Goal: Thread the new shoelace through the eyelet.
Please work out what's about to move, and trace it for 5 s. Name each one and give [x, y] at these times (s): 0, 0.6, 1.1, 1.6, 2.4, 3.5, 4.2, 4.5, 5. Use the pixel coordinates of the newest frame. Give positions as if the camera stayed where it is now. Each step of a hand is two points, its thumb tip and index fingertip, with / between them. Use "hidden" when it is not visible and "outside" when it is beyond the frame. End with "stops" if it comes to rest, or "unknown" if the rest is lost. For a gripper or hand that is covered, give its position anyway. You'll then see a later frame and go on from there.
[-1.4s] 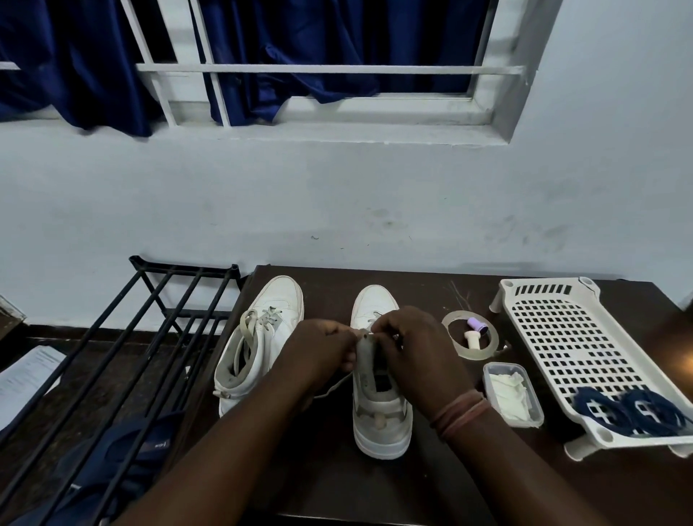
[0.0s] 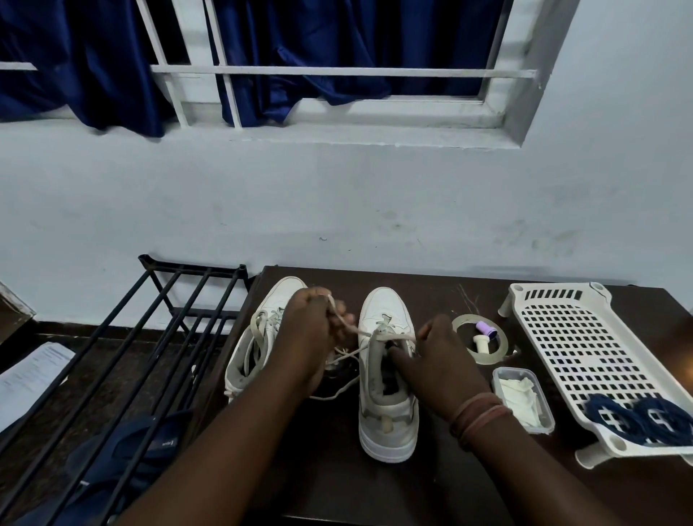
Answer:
beige shoelace: [365, 334] [357, 315] [360, 349] [355, 357] [377, 331] [360, 312] [378, 297] [381, 323] [395, 332]
left hand: [324, 298]/[333, 297] [317, 266]/[328, 289] [366, 316]/[362, 346] [359, 327]/[357, 344] [354, 333]/[345, 348] [323, 287]/[331, 282] [342, 288]/[341, 269] [341, 301]/[332, 305] [398, 317]/[410, 310]
right hand: [392, 350]/[421, 340] [402, 340]/[419, 337] [400, 342]/[406, 348] [405, 346]/[398, 340] [398, 335]/[403, 329] [442, 329]/[436, 334] [417, 319]/[417, 333] [433, 318]/[424, 333] [405, 320]/[414, 322]

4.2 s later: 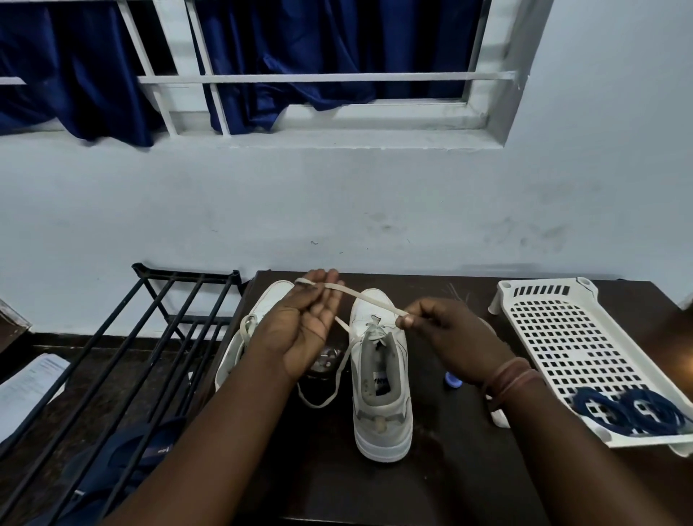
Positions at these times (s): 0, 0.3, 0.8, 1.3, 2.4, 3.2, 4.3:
beige shoelace: [365, 298] [368, 323] [381, 332] [390, 339] [390, 339] [376, 334] [377, 332]
left hand: [329, 290]/[328, 272] [329, 303]/[320, 307] [383, 317]/[396, 310] [387, 331]/[380, 336] [383, 328]/[385, 338] [379, 345]/[360, 333] [350, 330]/[345, 347]
right hand: [403, 318]/[403, 332] [420, 317]/[410, 332] [391, 319]/[400, 322] [404, 346]/[397, 354] [406, 344]/[400, 352] [403, 344]/[414, 364] [413, 326]/[455, 345]

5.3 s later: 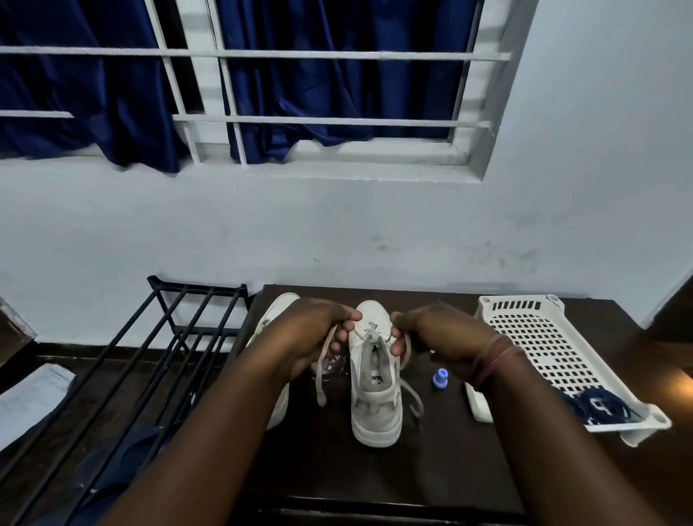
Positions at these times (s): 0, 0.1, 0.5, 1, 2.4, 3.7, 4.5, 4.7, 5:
beige shoelace: [372, 336] [373, 334] [384, 288] [407, 252] [406, 274] [377, 322] [376, 329] [375, 330] [362, 328]
left hand: [348, 317]/[360, 323] [353, 310]/[369, 314] [357, 237]/[393, 239] [373, 125]/[384, 148] [377, 127]/[390, 133] [378, 325]/[383, 329] [378, 325]/[374, 325] [375, 325]/[372, 326] [371, 322]/[367, 326]
right hand: [391, 317]/[391, 338] [393, 316]/[386, 330] [415, 224]/[395, 239] [418, 116]/[413, 129] [417, 141]/[404, 152] [386, 318]/[386, 321] [385, 336]/[378, 343] [383, 335]/[383, 338] [371, 333]/[375, 341]

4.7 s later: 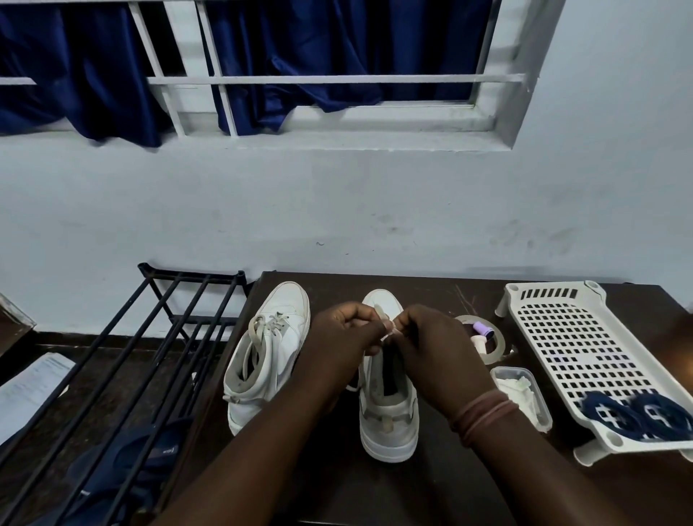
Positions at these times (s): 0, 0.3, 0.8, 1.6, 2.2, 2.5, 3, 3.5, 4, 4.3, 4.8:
beige shoelace: [387, 329] [372, 327] [382, 293] [384, 330] [389, 332] [386, 329] [389, 330] [393, 331] [383, 331] [384, 329] [377, 333]
left hand: [387, 323]/[384, 325] [382, 320]/[377, 325] [339, 296]/[350, 292] [331, 322]/[327, 337] [375, 335]/[377, 341] [352, 318]/[354, 330] [356, 293]/[361, 315] [359, 280]/[374, 279] [331, 278]/[348, 273] [366, 291]/[384, 276] [349, 285]/[365, 276]
right hand: [397, 335]/[397, 339] [382, 333]/[387, 343] [462, 277]/[454, 282] [460, 331]/[481, 351] [402, 339]/[418, 352] [428, 331]/[425, 343] [415, 297]/[410, 311] [414, 284]/[406, 285] [421, 288]/[413, 295] [408, 297]/[402, 276] [410, 301]/[403, 290]

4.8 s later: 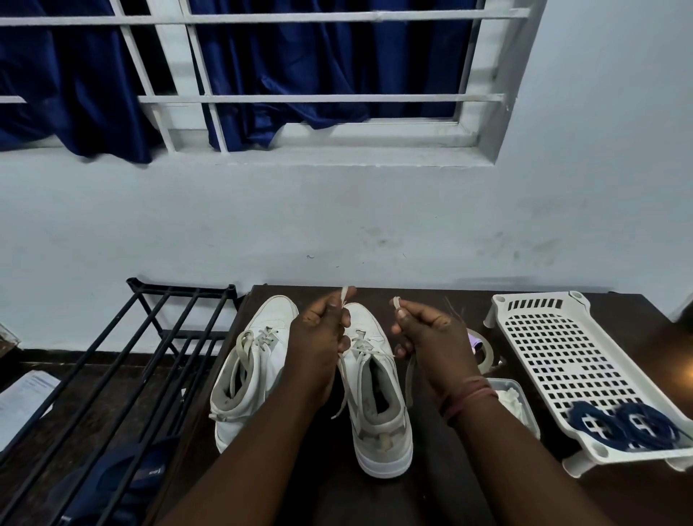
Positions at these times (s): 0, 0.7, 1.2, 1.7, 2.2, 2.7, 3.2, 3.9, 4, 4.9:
beige shoelace: [365, 347] [373, 322] [378, 327] [368, 327] [365, 330] [368, 336] [368, 350] [372, 352] [371, 352] [378, 364]
left hand: [336, 299]/[353, 289] [369, 319]/[380, 323] [387, 338]/[383, 323] [363, 323]/[371, 321] [358, 325]/[365, 326] [331, 321]/[338, 320] [313, 338]/[317, 337] [360, 362]/[378, 343] [362, 355]/[373, 349] [359, 355]/[363, 371]
right hand: [397, 314]/[390, 303] [378, 329]/[372, 321] [388, 317]/[394, 315] [373, 331]/[372, 339] [362, 339]/[368, 332] [423, 314]/[431, 316] [450, 330]/[456, 337] [380, 361]/[389, 367] [382, 359]/[397, 372] [400, 361]/[377, 374]

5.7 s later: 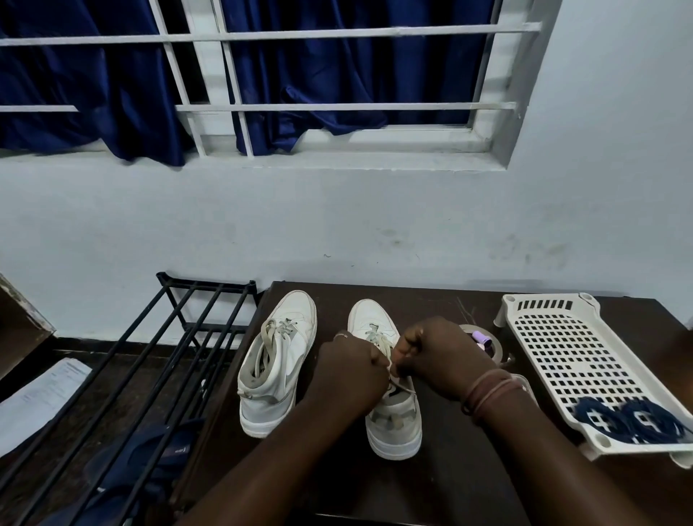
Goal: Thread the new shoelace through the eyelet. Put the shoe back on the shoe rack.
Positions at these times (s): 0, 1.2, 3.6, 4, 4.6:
white high-top sneaker: [390, 382] [388, 382] [228, 365] [89, 387] [98, 406]
white high-top sneaker: [275, 362] [275, 362] hidden [14, 433] [2, 467]
beige shoelace: [390, 362] [386, 354] [223, 334] [84, 360] [90, 388]
left hand: [385, 363]/[390, 375] [387, 369]/[378, 366] unknown
right hand: [404, 368]/[397, 372] [392, 372]/[400, 371] [253, 378]/[245, 380] [127, 370]/[132, 378] [114, 381]/[138, 382]

